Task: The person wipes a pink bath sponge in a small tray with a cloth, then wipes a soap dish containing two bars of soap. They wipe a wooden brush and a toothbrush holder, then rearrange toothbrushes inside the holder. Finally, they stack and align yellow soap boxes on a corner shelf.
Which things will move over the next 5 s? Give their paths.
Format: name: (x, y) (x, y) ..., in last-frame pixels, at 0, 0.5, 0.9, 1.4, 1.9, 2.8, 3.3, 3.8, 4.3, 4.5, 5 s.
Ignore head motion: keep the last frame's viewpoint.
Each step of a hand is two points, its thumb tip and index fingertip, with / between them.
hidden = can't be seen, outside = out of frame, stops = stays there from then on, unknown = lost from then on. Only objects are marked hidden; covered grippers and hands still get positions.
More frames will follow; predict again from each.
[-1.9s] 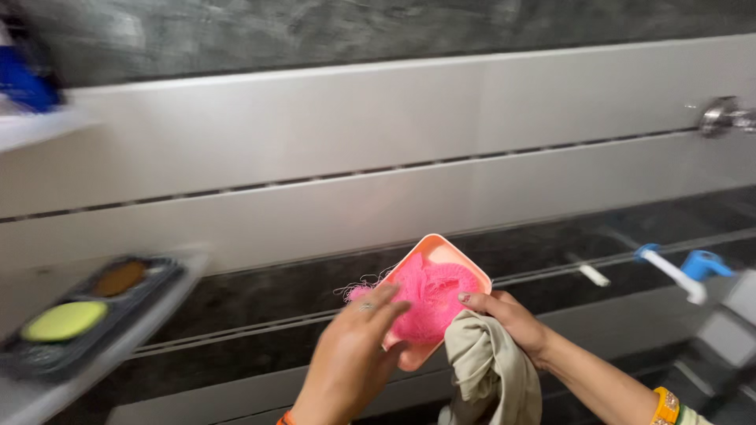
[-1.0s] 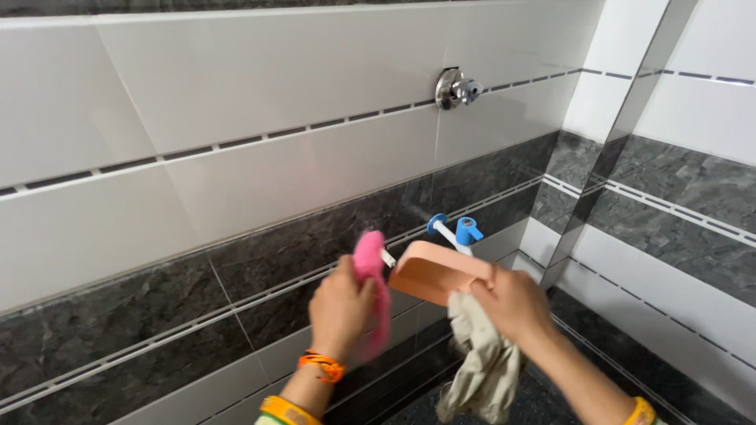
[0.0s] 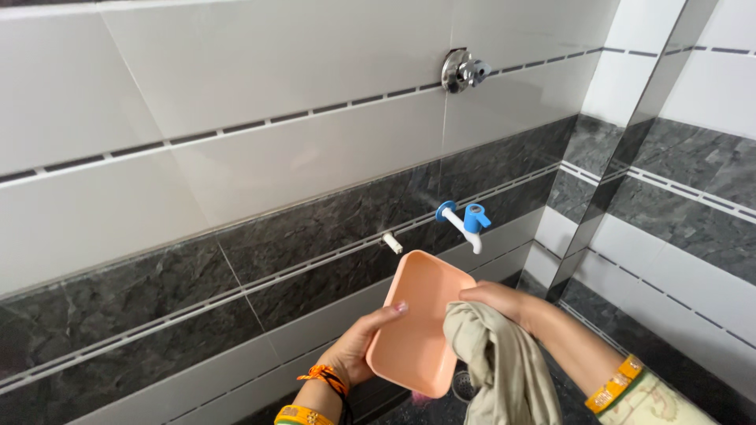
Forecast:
peach plastic tray: (421, 322) (393, 295) (400, 314) (394, 281) (400, 284) (373, 315) (388, 289) (392, 331) (390, 289) (400, 288) (391, 279)
pink mesh bath sponge: (419, 397) (406, 364) (390, 378) (363, 248) (364, 282) (335, 265) (353, 258) (370, 265) (363, 250) (377, 245) (380, 249)
beige cloth: (502, 364) (416, 276) (453, 352) (407, 378) (399, 357) (438, 355) (422, 347) (418, 296) (395, 377) (404, 388) (412, 351)
left hand: (400, 303)/(421, 303) (376, 280)/(373, 265) (383, 291)/(372, 273) (377, 278)/(354, 252) (380, 276)/(368, 253) (345, 298)/(341, 263) (362, 278)/(348, 255) (367, 287)/(362, 261) (368, 281)/(362, 249) (374, 282)/(370, 249) (385, 278)/(369, 259)
right hand: (459, 297)/(449, 309) (405, 316)/(395, 285) (419, 309)/(395, 279) (405, 341)/(400, 307) (402, 344)/(385, 315) (448, 320)/(428, 291) (385, 372)/(368, 340) (407, 321)/(396, 311) (404, 337)/(400, 304) (403, 356)/(391, 333) (395, 295)/(402, 266)

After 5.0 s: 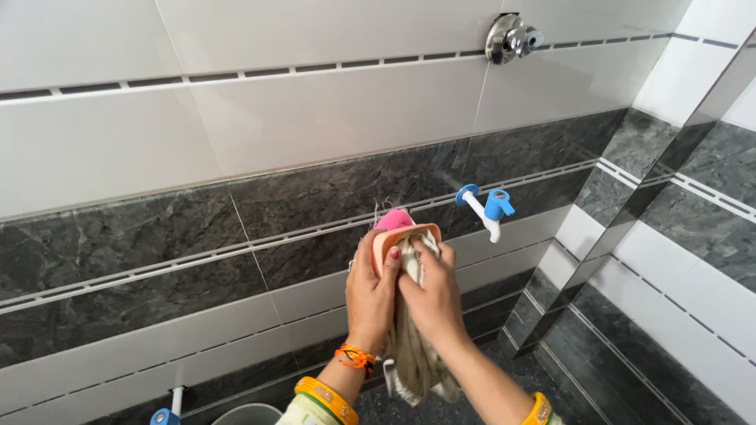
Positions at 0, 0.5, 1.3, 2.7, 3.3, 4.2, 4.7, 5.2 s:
peach plastic tray: (402, 254) (394, 311) (413, 325) (409, 301) (385, 302) (392, 306) (395, 317) (386, 263)
pink mesh bath sponge: (393, 221) (387, 255) (377, 252) (410, 296) (396, 302) (392, 300) (382, 312) (362, 257)
beige cloth: (413, 331) (395, 364) (425, 260) (448, 374) (434, 374) (396, 245) (463, 348) (435, 375)
left hand: (395, 251)/(381, 230) (385, 267)/(382, 263) (372, 275)/(372, 262) (372, 291)/(374, 275) (380, 311)/(365, 265) (372, 289)/(367, 277) (376, 301)/(370, 280) (342, 256)/(334, 244)
right hand: (403, 271)/(415, 242) (375, 340)/(371, 315) (433, 293)/(408, 254) (442, 319)/(437, 317) (426, 317)/(420, 313) (416, 284)/(395, 244) (439, 279)/(417, 279) (424, 319)/(403, 328)

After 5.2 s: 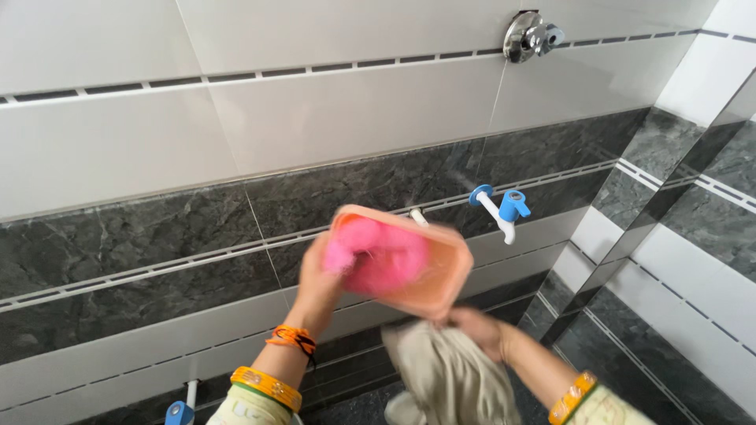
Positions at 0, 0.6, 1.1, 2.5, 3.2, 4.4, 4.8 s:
peach plastic tray: (402, 262) (379, 244) (374, 253) (380, 294) (340, 253) (276, 251) (361, 290)
pink mesh bath sponge: (378, 256) (361, 253) (353, 261) (352, 301) (328, 285) hidden (343, 284)
beige cloth: (449, 375) (391, 276) (427, 288) (414, 272) (348, 313) (328, 289) (411, 364)
left hand: (358, 255)/(350, 243) (369, 269)/(385, 258) (346, 275)/(372, 270) (361, 306)/(375, 313) (345, 276)/(361, 275) (286, 280)/(312, 284) (318, 279)/(324, 251)
right hand: (438, 319)/(417, 327) (391, 307)/(388, 278) (417, 295)/(423, 256) (431, 258)/(397, 232) (370, 342)/(332, 316) (328, 278)/(315, 235) (395, 306)/(389, 280)

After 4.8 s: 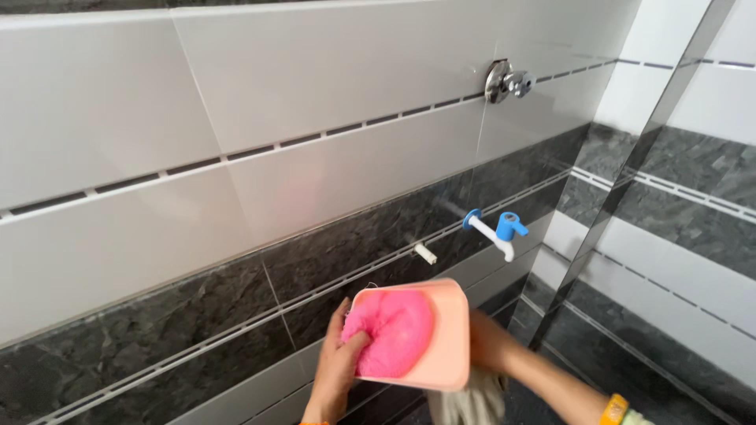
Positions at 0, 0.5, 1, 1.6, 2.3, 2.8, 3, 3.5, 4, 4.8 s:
peach plastic tray: (409, 334) (485, 323) (518, 335) (552, 342) (502, 339) (488, 327) (495, 340) (503, 317) (482, 293) (473, 281)
pink mesh bath sponge: (389, 332) (480, 314) (526, 343) (556, 354) (490, 328) (471, 328) (487, 338) (519, 315) (479, 289) (463, 282)
beige cloth: (470, 398) (493, 275) (570, 311) (607, 362) (580, 374) (567, 359) (550, 385) (560, 347) (558, 331) (569, 349)
left hand: (365, 332)/(359, 301) (455, 310)/(462, 285) (491, 331)/(490, 278) (520, 335)/(522, 270) (472, 314)/(428, 286) (462, 335)/(452, 322) (480, 339)/(466, 324) (513, 319)/(486, 317) (476, 304)/(465, 299) (472, 305)/(470, 290)
right hand: (438, 342)/(426, 317) (514, 297)/(486, 261) (577, 328)/(544, 301) (578, 327)/(547, 296) (553, 323)/(520, 291) (533, 317)/(528, 294) (534, 343)/(525, 340) (535, 309)/(536, 283) (552, 277)/(559, 249) (577, 367)/(557, 342)

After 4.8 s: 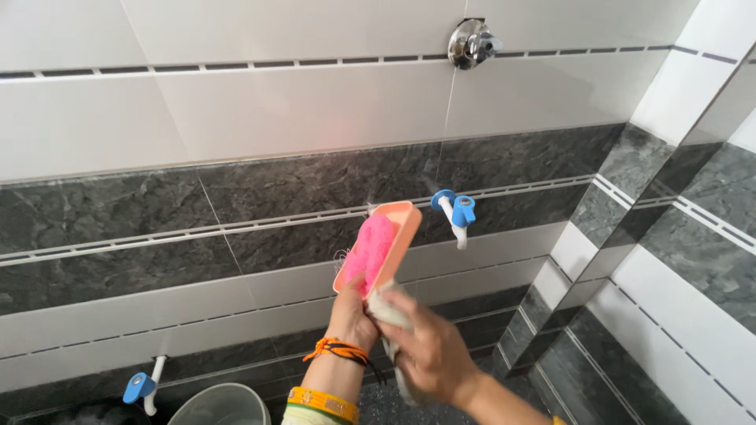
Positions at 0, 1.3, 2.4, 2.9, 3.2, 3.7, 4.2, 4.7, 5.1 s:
peach plastic tray: (380, 251) (361, 248) (263, 287) (259, 293) (240, 287) (247, 267) (307, 238) (445, 195) (467, 191)
pink mesh bath sponge: (370, 249) (348, 247) (261, 292) (247, 294) (230, 288) (234, 268) (308, 245) (438, 197) (461, 194)
beige cloth: (396, 325) (364, 313) (294, 306) (274, 312) (263, 351) (199, 330) (358, 294) (500, 275) (508, 257)
left hand: (368, 273)/(378, 260) (347, 252)/(366, 243) (228, 278)/(234, 267) (216, 293)/(224, 285) (206, 299)/(212, 289) (230, 287)/(240, 266) (279, 242)/(290, 229) (406, 183)/(425, 194) (444, 183)/(449, 192)
right hand: (400, 346)/(380, 312) (356, 326)/(335, 306) (298, 262)/(295, 232) (272, 264)/(276, 236) (265, 315)/(263, 289) (211, 359)/(189, 324) (361, 234)/(375, 224) (507, 197)/(494, 206) (522, 194)/(509, 203)

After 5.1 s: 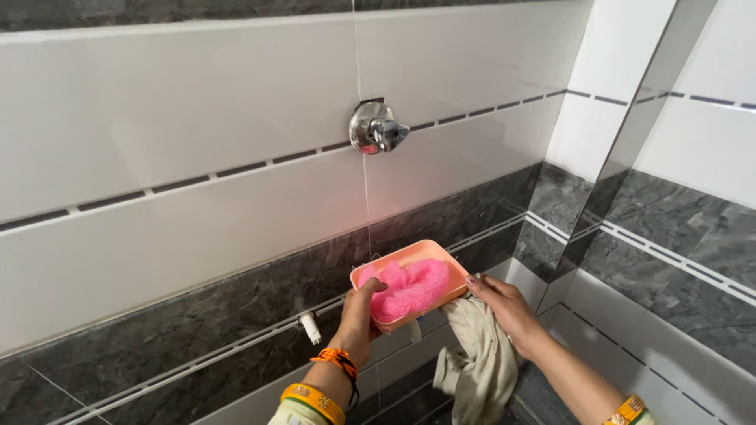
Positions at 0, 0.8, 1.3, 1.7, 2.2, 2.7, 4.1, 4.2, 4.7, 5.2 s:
peach plastic tray: (410, 283) (406, 279) (382, 274) (179, 331) outside hidden outside hidden outside hidden
pink mesh bath sponge: (404, 289) (396, 280) (374, 283) (166, 346) outside hidden hidden hidden hidden hidden
beige cloth: (475, 358) (480, 357) (463, 346) (281, 407) outside outside outside outside outside hidden
left hand: (382, 282)/(390, 285) (368, 274)/(377, 280) (333, 286)/(334, 280) (92, 366)/(108, 334) outside unknown
right hand: (472, 278)/(459, 286) (471, 272)/(458, 279) (451, 280)/(437, 276) (260, 333)/(248, 322) outside outside outside outside outside unknown

